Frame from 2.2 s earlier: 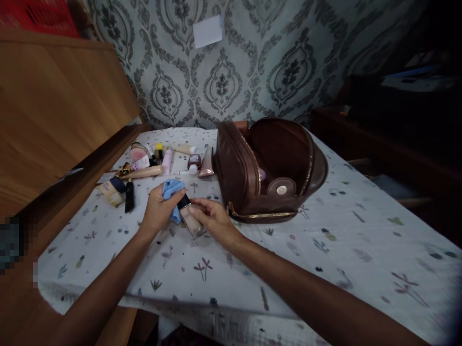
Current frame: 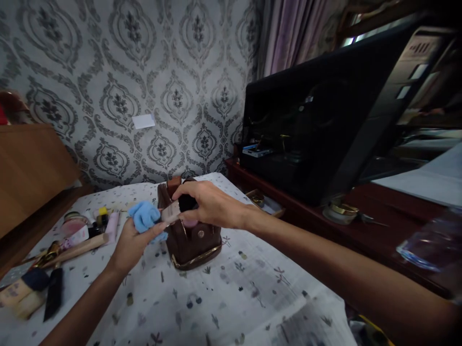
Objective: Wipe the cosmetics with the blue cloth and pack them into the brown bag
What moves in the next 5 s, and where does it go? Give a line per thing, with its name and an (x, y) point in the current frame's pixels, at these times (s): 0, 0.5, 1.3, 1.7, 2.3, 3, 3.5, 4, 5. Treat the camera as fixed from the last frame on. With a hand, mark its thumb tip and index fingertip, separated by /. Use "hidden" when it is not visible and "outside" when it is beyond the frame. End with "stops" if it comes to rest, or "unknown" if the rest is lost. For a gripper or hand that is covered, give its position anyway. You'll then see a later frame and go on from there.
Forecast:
blue cloth: (145, 216) (147, 203) (149, 242) stops
foundation bottle with black cap: (177, 209) (180, 197) (186, 186) hidden hidden hidden hidden hidden hidden
left hand: (166, 221)/(149, 227) (164, 197)/(153, 207) unknown
right hand: (179, 218)/(172, 203) (186, 203)/(178, 191) (190, 184)/(185, 182) (185, 184)/(182, 183) (184, 188)/(183, 188) (185, 188)/(184, 187) (185, 191)/(184, 188) (185, 190)/(184, 188) (188, 187)/(185, 186)

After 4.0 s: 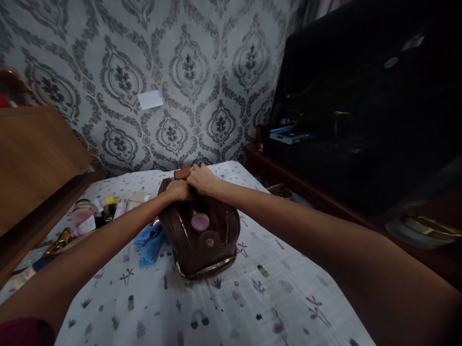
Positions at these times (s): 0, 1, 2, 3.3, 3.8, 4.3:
left hand: (191, 199)/(190, 192) (193, 198)/(191, 192) (193, 200)/(189, 191) (190, 215)/(195, 208) (196, 213)/(196, 205) unknown
right hand: (194, 184)/(193, 182) (197, 181)/(194, 180) (203, 181)/(196, 178) (196, 181)/(193, 180) (196, 182)/(193, 179) (202, 189)/(195, 181)

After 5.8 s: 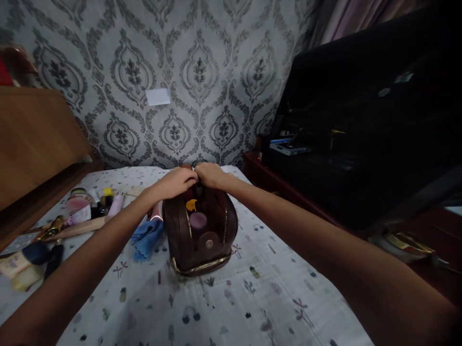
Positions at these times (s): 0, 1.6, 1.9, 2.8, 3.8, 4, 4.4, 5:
blue cloth: (147, 238) (147, 238) (147, 238) (146, 242) (148, 232) (153, 230) (132, 245) (131, 245)
left hand: (193, 182)/(196, 185) (198, 198)/(204, 200) (192, 203)/(201, 198) (137, 243)/(144, 240) (145, 251)/(151, 233) (142, 251)/(150, 238) (127, 237)/(131, 239) (135, 239)/(132, 243)
right hand: (198, 178)/(195, 176) (201, 182)/(194, 182) (204, 182)/(194, 179) (196, 214)/(191, 216) (120, 280)/(114, 272) (124, 266)/(125, 239) (131, 259)/(129, 239) (136, 255)/(134, 244)

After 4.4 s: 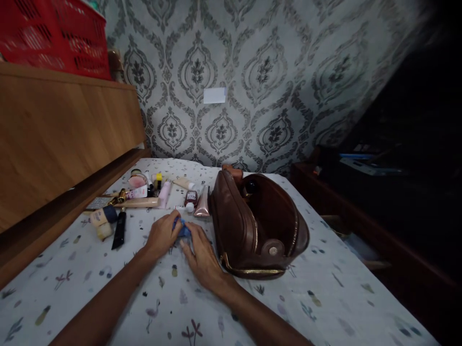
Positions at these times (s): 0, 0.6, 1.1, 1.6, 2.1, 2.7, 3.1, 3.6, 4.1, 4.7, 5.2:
blue cloth: (183, 230) (183, 230) (185, 230) (189, 224) (190, 224) (185, 227) (180, 243) (178, 247) (182, 231) (169, 219) (184, 226)
dark red bottle with white cap: (191, 200) (191, 200) (191, 200) (191, 200) (189, 201) (186, 207) (186, 221) (187, 225) (189, 231) (184, 230) (187, 235)
left hand: (179, 221)/(181, 224) (187, 225)/(182, 228) (182, 224)/(184, 222) (193, 208)/(184, 205) (189, 207)/(183, 207) (184, 210)/(179, 213) (182, 232)/(179, 229) (183, 254)/(188, 246) (179, 233)/(189, 228) (168, 222)/(176, 214) (175, 233)/(189, 225)
right hand: (184, 242)/(183, 224) (188, 240)/(186, 230) (189, 238)/(186, 228) (192, 238)/(188, 228) (192, 238)/(188, 229) (191, 239)/(188, 227) (195, 236)/(191, 218) (193, 239)/(189, 225) (189, 245)/(191, 224) (192, 245)/(188, 223) (188, 242)/(189, 223)

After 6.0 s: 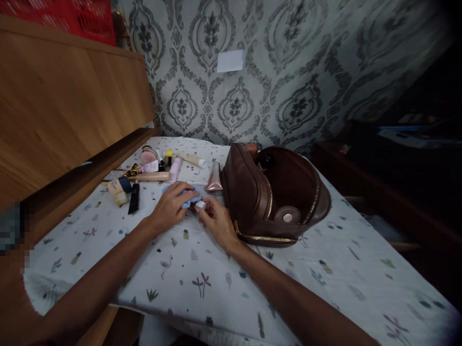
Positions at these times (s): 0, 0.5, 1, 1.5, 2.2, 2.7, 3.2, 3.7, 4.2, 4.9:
blue cloth: (191, 201) (176, 194) (178, 199) (182, 196) (177, 192) (178, 190) (176, 187) (195, 204) (182, 204) (174, 205)
dark red bottle with white cap: (196, 206) (187, 203) (188, 205) (185, 207) (183, 210) (187, 207) (188, 209) (202, 209) (195, 203) (190, 201)
left hand: (185, 202)/(200, 197) (172, 193)/(182, 192) (173, 200)/(183, 202) (179, 199)/(189, 197) (177, 191)/(178, 194) (180, 191)/(182, 190) (177, 187)/(180, 184) (195, 208)/(200, 203) (185, 207)/(189, 206) (174, 209)/(177, 211)

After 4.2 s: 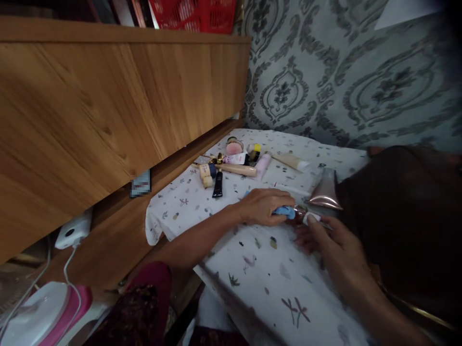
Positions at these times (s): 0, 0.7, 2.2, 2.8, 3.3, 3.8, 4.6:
blue cloth: (284, 211) (271, 208) (283, 221) stops
dark red bottle with white cap: (301, 215) (295, 210) (336, 221) outside outside outside hidden
left hand: (282, 215)/(288, 216) (265, 212)/(267, 215) (344, 244)/(343, 210) outside outside unknown
right hand: (303, 214)/(306, 220) (314, 220)/(312, 217) (371, 225)/(367, 217) unknown

